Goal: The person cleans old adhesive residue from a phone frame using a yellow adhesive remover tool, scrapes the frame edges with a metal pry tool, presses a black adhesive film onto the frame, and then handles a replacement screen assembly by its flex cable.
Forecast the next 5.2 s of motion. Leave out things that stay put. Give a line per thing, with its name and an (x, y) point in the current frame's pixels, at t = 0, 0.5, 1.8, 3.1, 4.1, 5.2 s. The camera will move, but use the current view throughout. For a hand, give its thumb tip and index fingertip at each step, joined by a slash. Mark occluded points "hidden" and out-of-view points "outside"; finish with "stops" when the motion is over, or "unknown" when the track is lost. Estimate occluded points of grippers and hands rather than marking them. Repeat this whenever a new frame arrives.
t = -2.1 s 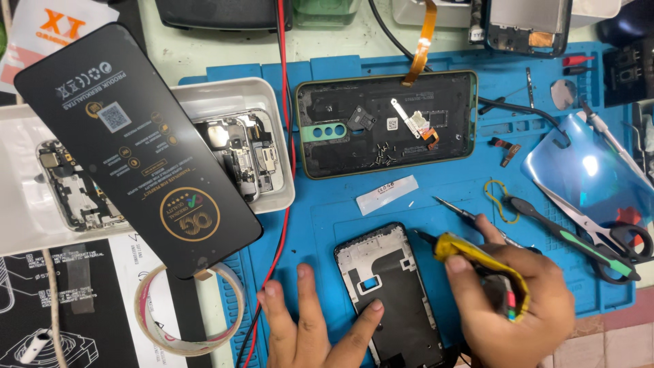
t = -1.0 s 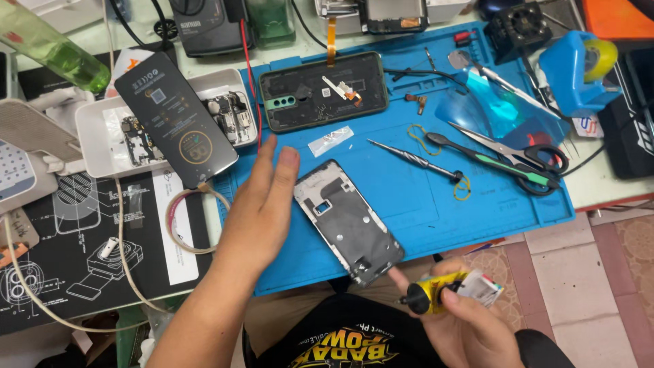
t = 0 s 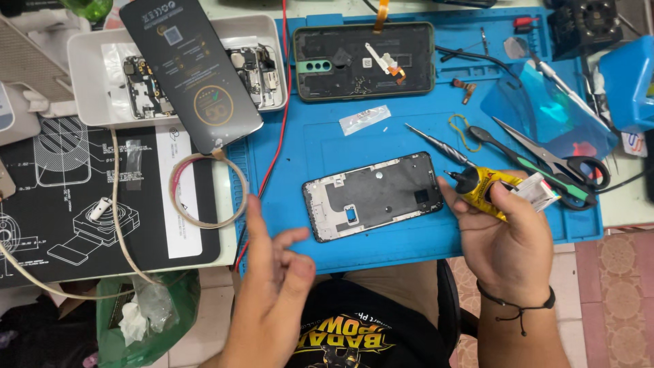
yellow glue tube: (498, 191) (385, 218) (363, 220) (361, 218) (366, 216) (384, 210)
left hand: (304, 262)/(253, 210) (365, 272)/(329, 219) (362, 269)/(336, 219) (358, 268)/(336, 224) (359, 268)/(335, 226) (358, 272)/(332, 231)
right hand: (502, 187)/(492, 179) (369, 214)/(387, 203) (353, 216)/(360, 203) (353, 214)/(364, 205) (358, 212)/(368, 204) (369, 205)/(379, 201)

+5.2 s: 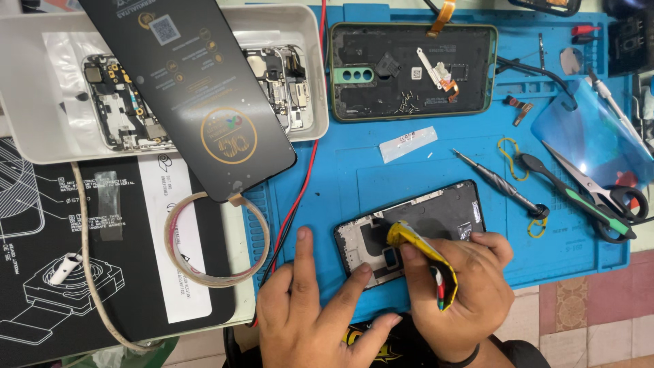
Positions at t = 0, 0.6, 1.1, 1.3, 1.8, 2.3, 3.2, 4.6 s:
yellow glue tube: (426, 254) (430, 251) (443, 246) (437, 246) (436, 247) (443, 244) (452, 241) (466, 237)
left hand: (391, 318)/(362, 272) (391, 320)/(361, 274) (389, 319)/(360, 273) (389, 320)/(358, 274) (386, 320)/(356, 275) (383, 321)/(355, 275) (381, 316)/(350, 272) (378, 319)/(345, 275)
right hand: (406, 244)/(421, 244) (412, 242)/(429, 243) (420, 237)/(439, 240) (418, 240)/(437, 243) (418, 240)/(437, 243) (425, 236)/(444, 239) (430, 234)/(453, 237) (445, 229)/(466, 232)

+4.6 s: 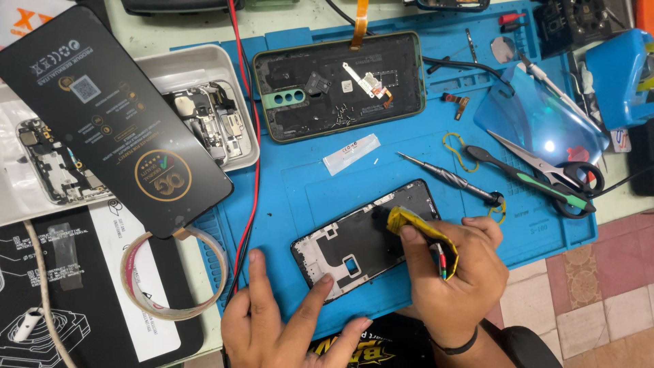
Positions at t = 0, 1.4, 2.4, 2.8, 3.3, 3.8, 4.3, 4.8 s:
yellow glue tube: (426, 231) (443, 223) (453, 218) (457, 216) (458, 216) (460, 214) (462, 213) (486, 215)
right hand: (406, 227)/(425, 226) (423, 216)/(442, 217) (430, 212)/(453, 213) (435, 209)/(455, 212) (438, 208)/(457, 209) (438, 209)/(460, 209) (441, 207)/(461, 208) (467, 208)/(491, 213)

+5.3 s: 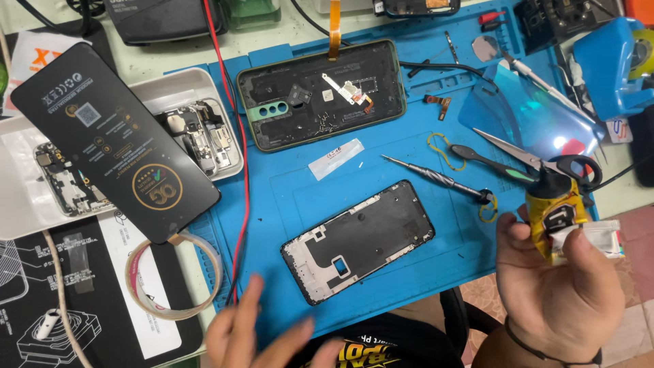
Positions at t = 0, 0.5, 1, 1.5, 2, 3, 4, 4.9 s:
yellow glue tube: (560, 217) (554, 221) (547, 217) (546, 215) (545, 214) (469, 317) (315, 345) outside
left hand: (310, 319)/(277, 286) (361, 306)/(349, 277) (361, 310)/(354, 290) (338, 334)/(339, 329) (347, 310)/(346, 300) outside/(377, 322) outside/(314, 320) outside
right hand: (578, 244)/(561, 213) (556, 243)/(547, 223) (550, 235)/(538, 222) (550, 235)/(536, 223) (548, 232)/(535, 220) (514, 299)/(451, 294) (480, 288)/(449, 273) (100, 276)/(103, 274)

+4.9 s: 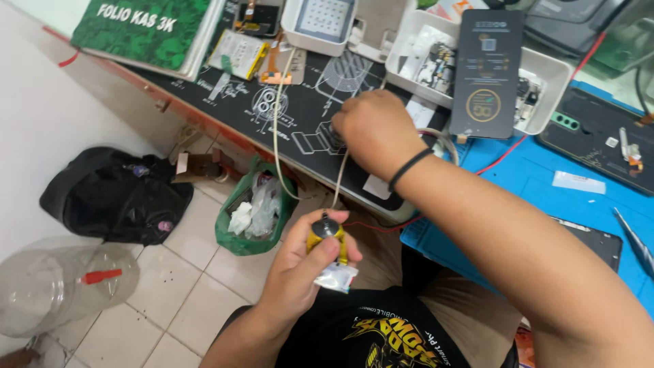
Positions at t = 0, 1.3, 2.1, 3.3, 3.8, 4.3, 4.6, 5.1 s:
yellow glue tube: (330, 250) (373, 289) (382, 281) (306, 63) hidden hidden hidden hidden
small white cap: hidden (420, 274) (414, 278) (338, 79) stops
left hand: (330, 243)/(341, 218) (403, 322)/(413, 274) (416, 315)/(422, 261) (268, 195)/(266, 190) (344, 261)/(347, 247) (383, 265)/(371, 225) (385, 266)/(378, 244) (375, 275)/(369, 246)
right hand: (348, 133)/(350, 133) (442, 294)/(434, 275) (433, 303)/(454, 293) outside outside outside outside outside

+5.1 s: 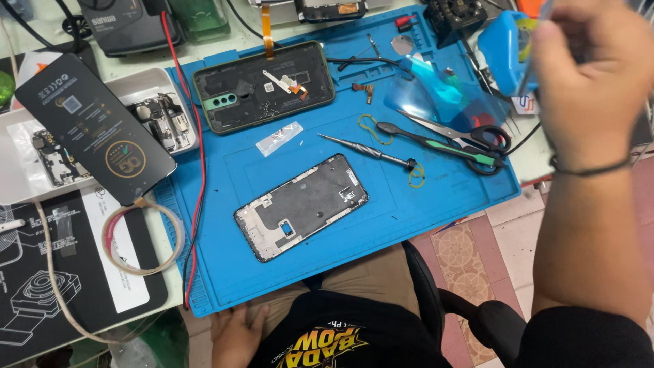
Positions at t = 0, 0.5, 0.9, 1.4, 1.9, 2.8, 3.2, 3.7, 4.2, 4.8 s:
silver craft knife: (534, 51) (555, 157) (430, 162) (421, 171) (419, 171) (420, 180) stops
left hand: (272, 301)/(250, 284) (346, 367)/(332, 319) (387, 248)/(342, 190) (393, 275)/(345, 209) (394, 276)/(349, 214) (405, 275)/(349, 205) (406, 274)/(350, 206) (406, 276)/(350, 207) stops
right hand: (547, 46)/(547, 31) (550, 169)/(535, 154) (406, 163)/(406, 155) (397, 168)/(401, 164) (396, 168)/(399, 163) (404, 177)/(406, 169) (404, 177)/(406, 169) (398, 177)/(401, 174) stops

